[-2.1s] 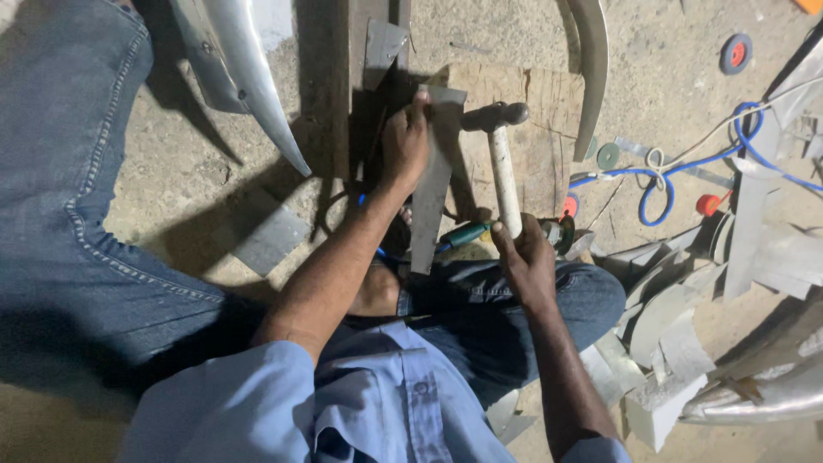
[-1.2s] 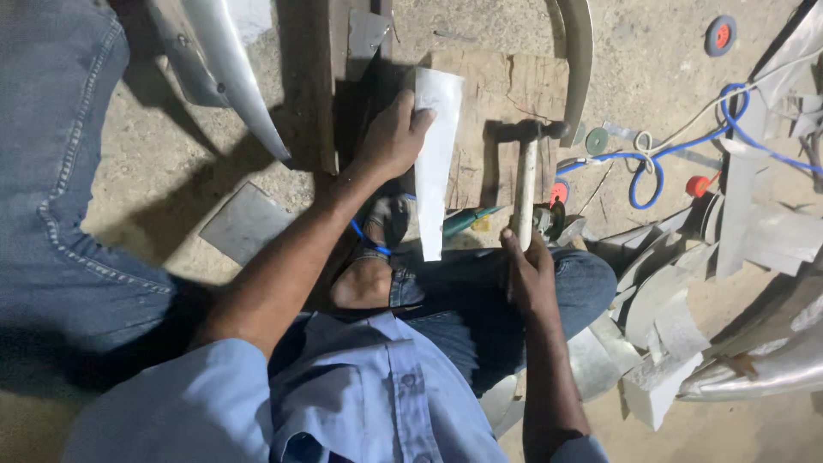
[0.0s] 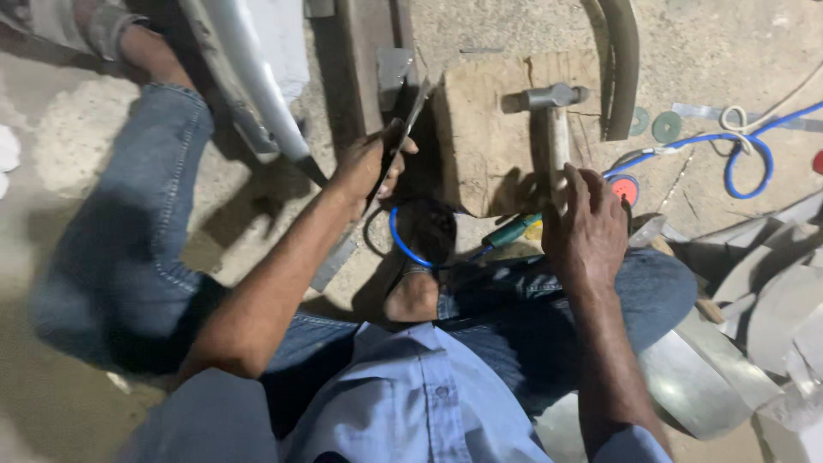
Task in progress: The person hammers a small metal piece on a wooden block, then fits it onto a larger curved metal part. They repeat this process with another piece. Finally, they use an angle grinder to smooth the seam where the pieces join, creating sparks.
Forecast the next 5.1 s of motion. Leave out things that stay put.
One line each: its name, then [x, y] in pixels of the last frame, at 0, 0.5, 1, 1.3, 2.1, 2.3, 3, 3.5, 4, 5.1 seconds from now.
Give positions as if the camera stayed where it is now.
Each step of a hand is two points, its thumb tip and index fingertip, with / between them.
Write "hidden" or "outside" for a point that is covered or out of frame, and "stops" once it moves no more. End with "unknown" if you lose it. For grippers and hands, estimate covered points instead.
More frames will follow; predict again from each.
ball-peen hammer with white handle: [558, 139] [545, 156] stops
tapered sheet metal strip: [401, 139] [288, 97] [307, 33] [281, 23] [265, 40] [264, 38] [263, 36] [264, 31] [261, 29] [266, 34]
left hand: [395, 130]/[410, 149] [289, 83]/[316, 78] [193, 47]/[215, 44] [201, 49]/[231, 51] [162, 41]/[190, 39] [163, 39]/[190, 37] [157, 32]/[186, 34] stops
right hand: [538, 195]/[566, 165] [315, 193]/[330, 139] [316, 108]/[341, 74] [299, 101]/[303, 72] [263, 110]/[293, 56] [262, 112]/[288, 62] [262, 102]/[285, 52] [261, 96]/[287, 54] [261, 93]/[286, 53] [271, 93]/[292, 61]

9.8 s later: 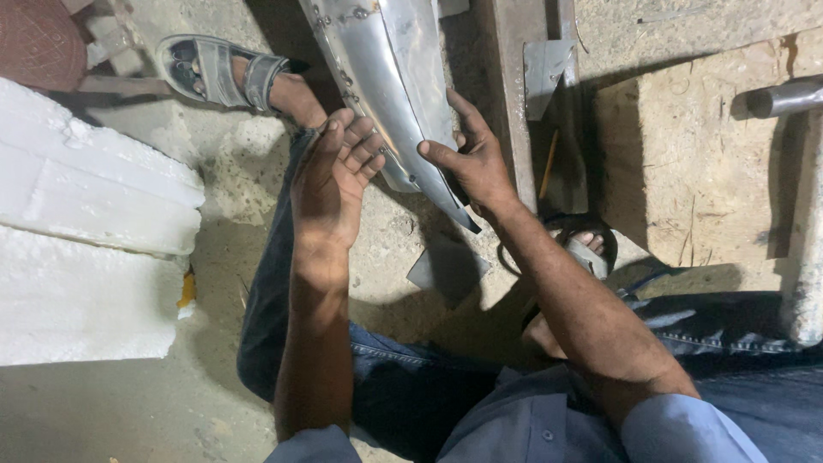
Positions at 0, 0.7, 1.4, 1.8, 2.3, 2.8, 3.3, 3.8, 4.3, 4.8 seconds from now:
tapered sheet metal strip: [423, 75] [424, 80] [420, 63] [419, 55] [416, 54] [412, 57] [417, 69] [414, 68] [413, 66] [411, 60]
left hand: [331, 131]/[350, 114] [327, 130]/[347, 115] [342, 110]/[354, 101] [345, 110]/[356, 95] [346, 108]/[359, 96] [341, 108]/[352, 96] [311, 114]/[333, 101] [292, 122]/[317, 106] [293, 120]/[319, 105] [298, 119]/[321, 105]

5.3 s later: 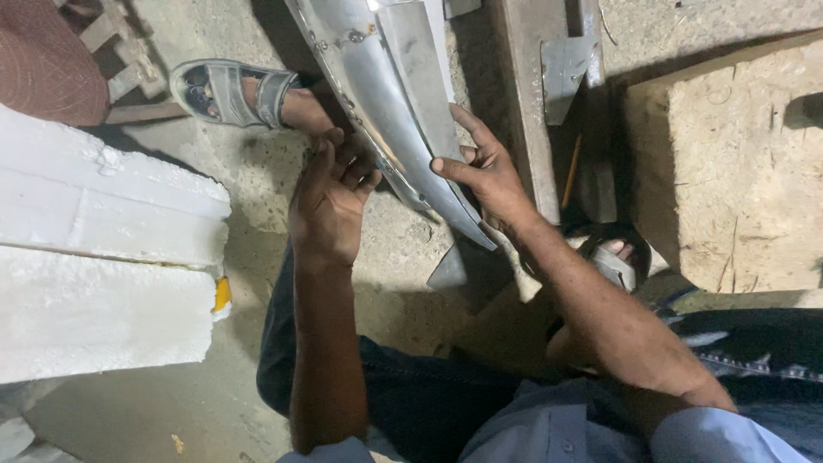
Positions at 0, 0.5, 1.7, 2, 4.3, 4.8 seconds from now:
tapered sheet metal strip: [423, 84] [474, 125] outside outside stops
left hand: [321, 147]/[337, 133] [295, 159]/[320, 131] [447, 309]/[446, 281] [448, 307]/[445, 280] [387, 443]/[385, 416] outside
right hand: [436, 171]/[453, 111] [489, 201]/[505, 144] [799, 449]/outside outside unknown

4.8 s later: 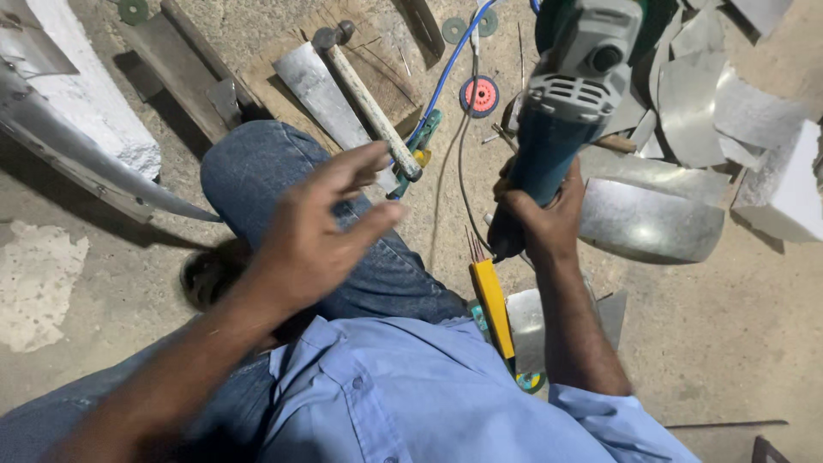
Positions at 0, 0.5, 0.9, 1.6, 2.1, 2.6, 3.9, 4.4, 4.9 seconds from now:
blue angle grinder: [566, 116] [359, 243] [342, 212] [365, 198] [380, 197] [361, 197] [300, 231] [379, 262] [380, 243]
green electrode holder with blue cable: [418, 144] [418, 144] [418, 144] [449, 135] [525, 95] [607, 117] [443, 167] [428, 173] [427, 172]
left hand: [390, 215]/[376, 156] [419, 264]/[412, 209] [388, 228]/[389, 191] [394, 213]/[400, 184] [408, 221]/[410, 189] [392, 216]/[394, 180] [364, 266]/[390, 204] [421, 302]/[435, 252] [413, 273]/[425, 231]
right hand: [505, 189]/[532, 142] [474, 218]/[440, 217] [390, 175]/[386, 153] [409, 178]/[399, 168] [530, 92]/[543, 80] [593, 119]/[616, 103] [408, 191]/[404, 160] [492, 168]/[484, 145] [367, 203]/[354, 184]

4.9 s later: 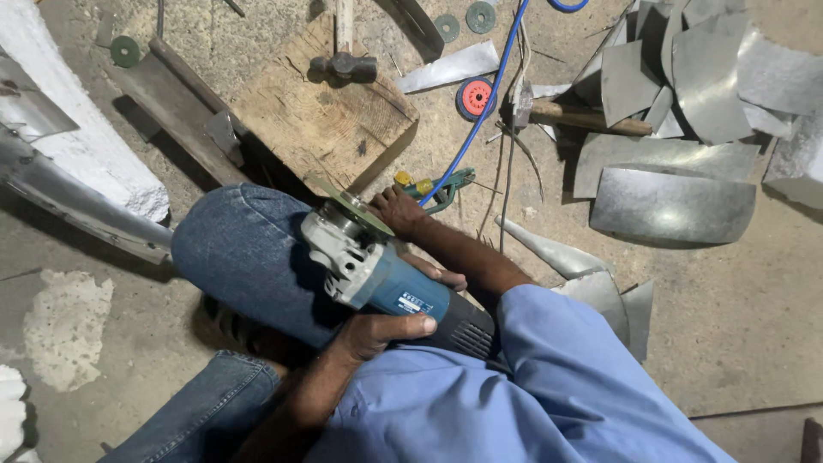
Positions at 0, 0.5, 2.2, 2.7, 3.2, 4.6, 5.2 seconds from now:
blue angle grinder: [392, 286] [397, 291] hidden [269, 381] [413, 346] [427, 315] [432, 314]
green electrode holder with blue cable: [435, 190] [403, 195] [461, 141] [534, 269] [452, 172] hidden [544, 214]
right hand: [377, 226]/[361, 208] [397, 168]/[402, 165] [432, 135]/[415, 127] [573, 94]/[555, 68] [406, 187]/[396, 159] outside [548, 228]/[562, 208]

